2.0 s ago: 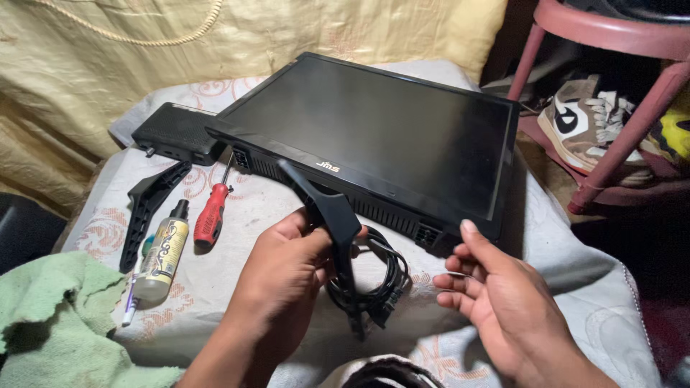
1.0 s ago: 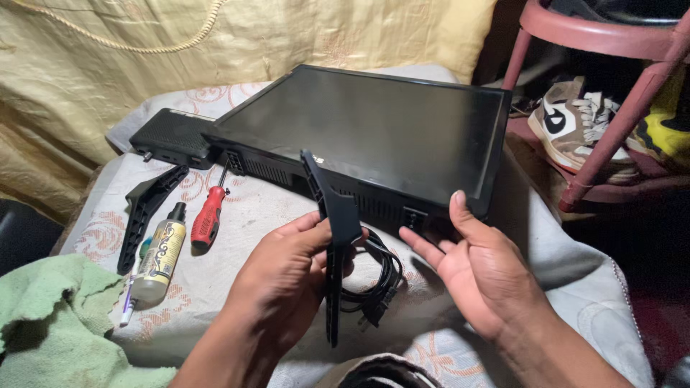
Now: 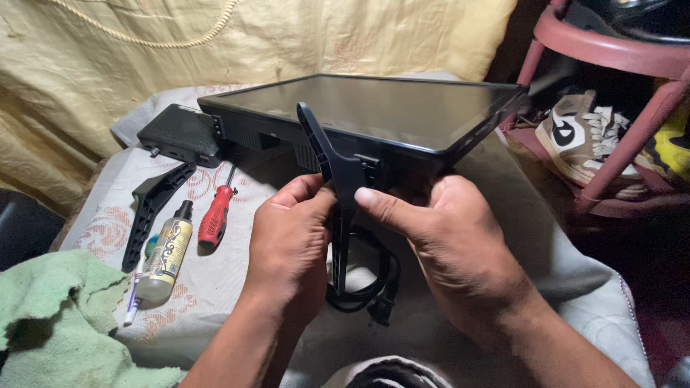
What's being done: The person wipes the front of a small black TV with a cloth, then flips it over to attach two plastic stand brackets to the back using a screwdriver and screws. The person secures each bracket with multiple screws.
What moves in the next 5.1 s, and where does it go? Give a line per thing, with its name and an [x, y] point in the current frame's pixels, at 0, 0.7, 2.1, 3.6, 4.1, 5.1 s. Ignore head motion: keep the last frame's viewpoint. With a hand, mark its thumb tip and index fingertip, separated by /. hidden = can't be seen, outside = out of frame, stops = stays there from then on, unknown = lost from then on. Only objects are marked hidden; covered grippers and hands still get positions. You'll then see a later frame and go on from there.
small black TV: [372, 119] [370, 117] [363, 112] [358, 109] [359, 104] [356, 102]
black plastic stand bracket: [343, 180] [344, 168] [384, 164] [391, 156] [400, 166] [409, 160]
red-handled screwdriver: [218, 208] [218, 208] [218, 208] [218, 208] [218, 208] [197, 191]
left hand: [338, 183]/[348, 175] [344, 177]/[352, 184] [375, 170]/[386, 190] [384, 162]/[390, 168] [304, 156]/[315, 170] [197, 192]/[192, 219]
right hand: [364, 195]/[350, 194] [358, 193]/[352, 194] [397, 182]/[388, 172] [406, 170]/[399, 175] [422, 159]/[459, 192] [427, 156]/[422, 139]

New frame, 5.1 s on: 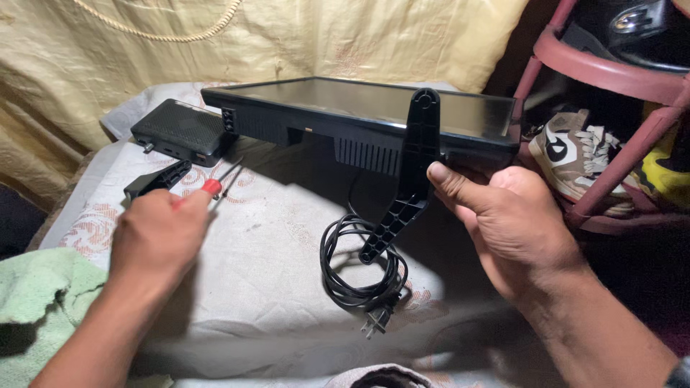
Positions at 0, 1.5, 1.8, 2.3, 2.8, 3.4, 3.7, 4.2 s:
red-handled screwdriver: [197, 197] [316, 235] [319, 234] [318, 233] [305, 231] [314, 227] [317, 233] [293, 226]
left hand: [197, 198]/[190, 225] [317, 240]/[315, 267] [316, 238]/[316, 265] [314, 237]/[317, 262] [320, 239]/[320, 243] [305, 234]/[321, 216] [302, 234]/[332, 237] [313, 246]/[308, 217]
right hand: [435, 173]/[428, 155] [432, 172]/[424, 159] [430, 172]/[422, 170] stops

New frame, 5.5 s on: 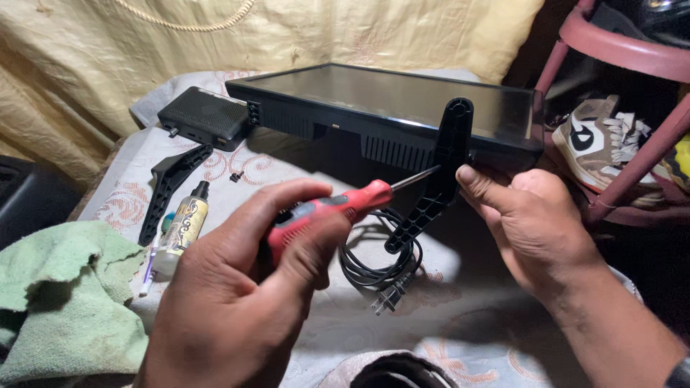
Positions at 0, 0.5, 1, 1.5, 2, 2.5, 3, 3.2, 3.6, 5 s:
black plastic stand bracket: [444, 176] [445, 174] [446, 169] [445, 167] [447, 164] [448, 164] [452, 159] [452, 157] [450, 159] [454, 155]
red-handled screwdriver: [340, 206] [341, 215] [344, 205] [340, 193] [344, 200] [344, 191] [355, 182] stops
left hand: [333, 233]/[339, 199] [342, 253]/[338, 208] [307, 227]/[312, 188] [321, 244]/[307, 174] [309, 235]/[287, 174] [312, 241]/[309, 174] [329, 207]/[323, 165] [329, 229]/[347, 162] [326, 206]/[339, 150] [332, 221]/[352, 154]
right hand: [466, 175]/[456, 160] [465, 173]/[455, 162] [467, 166]/[456, 164] [465, 161]/[455, 163] [468, 160]/[458, 158] [470, 158]/[459, 150] [475, 151]/[469, 161] [477, 148]/[471, 160] [473, 149]/[465, 159] [480, 145]/[471, 157]

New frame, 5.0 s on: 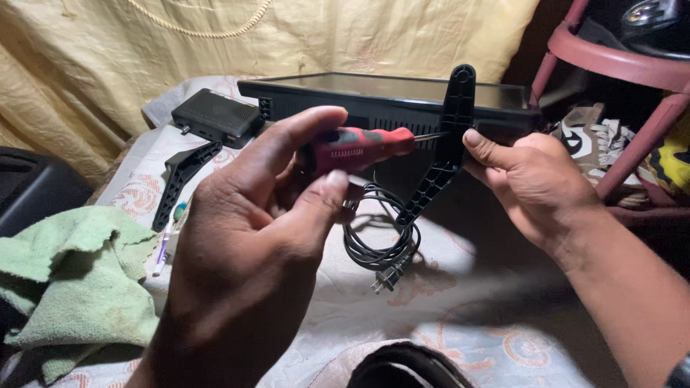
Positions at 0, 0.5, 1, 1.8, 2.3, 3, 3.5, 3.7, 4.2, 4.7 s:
black plastic stand bracket: [450, 145] [451, 145] [448, 148] [449, 149] [449, 148] [447, 150] [448, 151] [444, 155] [450, 159] [448, 169]
red-handled screwdriver: [367, 145] [377, 153] [379, 148] [384, 149] [371, 152] [375, 156] [380, 162] [382, 175] [401, 179] [402, 191]
left hand: [346, 171]/[362, 121] [357, 179]/[352, 138] [356, 170]/[363, 113] [356, 165]/[378, 130] [357, 188]/[354, 134] [341, 153]/[368, 142] [367, 189]/[372, 164] [382, 181]/[390, 192] [390, 211]/[394, 179] [421, 206]/[419, 218]
right hand: [473, 136]/[465, 148] [472, 137]/[465, 148] [467, 137]/[464, 151] [468, 136]/[450, 147] [466, 136]/[455, 150] [464, 139]/[452, 149] [464, 140]/[454, 152] [458, 143]/[450, 158] [466, 148]/[454, 156] [465, 160]/[452, 161]

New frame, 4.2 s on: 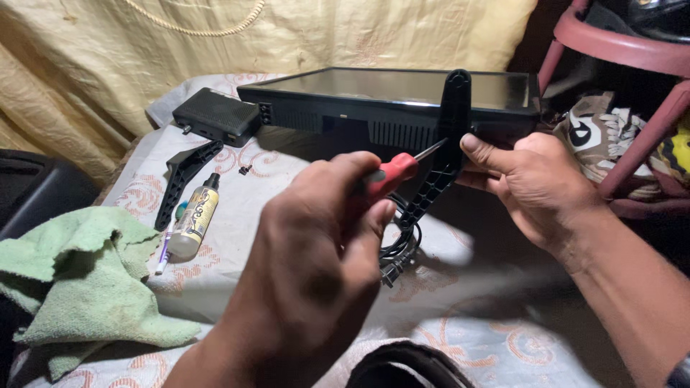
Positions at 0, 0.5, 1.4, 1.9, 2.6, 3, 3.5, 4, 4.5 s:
black plastic stand bracket: [450, 150] [448, 160] [461, 169] [459, 163] [459, 170] [469, 161] stops
red-handled screwdriver: [386, 177] [394, 187] [433, 176] [416, 168] [284, 184] [248, 197] [273, 179] [279, 191] [279, 191]
left hand: [383, 207]/[388, 174] [417, 201]/[417, 213] [425, 204]/[408, 215] [405, 202]/[403, 190] [281, 201]/[291, 193] [255, 209]/[247, 201] [282, 195]/[265, 193] [242, 170]/[240, 173] [255, 151]/[259, 153]
right hand: [466, 138]/[454, 147] [466, 150]/[452, 152] [475, 159]/[461, 164] [473, 156]/[457, 152] [481, 158]/[464, 166] [464, 186]/[472, 194] [387, 229]/[404, 245] [351, 210]/[353, 220] [349, 180]/[342, 189]

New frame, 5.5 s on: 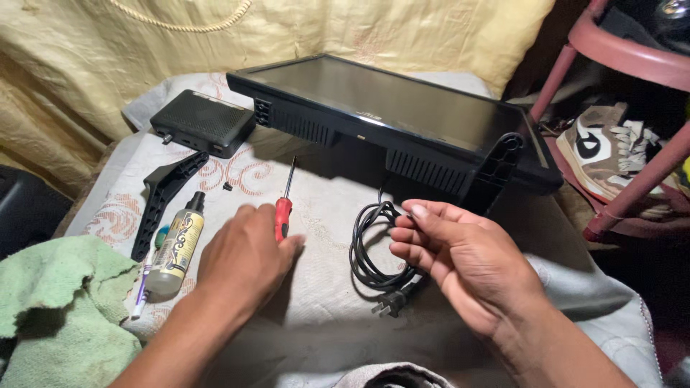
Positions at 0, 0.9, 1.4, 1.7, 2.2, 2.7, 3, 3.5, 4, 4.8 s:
red-handled screwdriver: [281, 219] [360, 315] [382, 322] [404, 311] [424, 308] [438, 298] [435, 295] [447, 300] [443, 299] [440, 298]
small black screw: [408, 213] [465, 223] [476, 223] [473, 221] [481, 218] [482, 221] hidden hidden hidden hidden
left hand: [301, 240]/[269, 232] [366, 329]/[367, 327] [391, 335]/[391, 340] [398, 346]/[383, 326] [436, 316]/[421, 311] [444, 305]/[427, 330] [438, 307]/[427, 330] [467, 316]/[439, 276] [464, 327]/[449, 294] [456, 319]/[453, 312]
right hand: [422, 208]/[406, 211] [474, 216]/[458, 215] [483, 217]/[467, 214] [479, 216]/[466, 216] [480, 217]/[461, 214] [478, 221]/[461, 222] [474, 218]/[456, 227] [460, 246]/[442, 261] [484, 249]/[446, 255] [516, 207]/[486, 235]

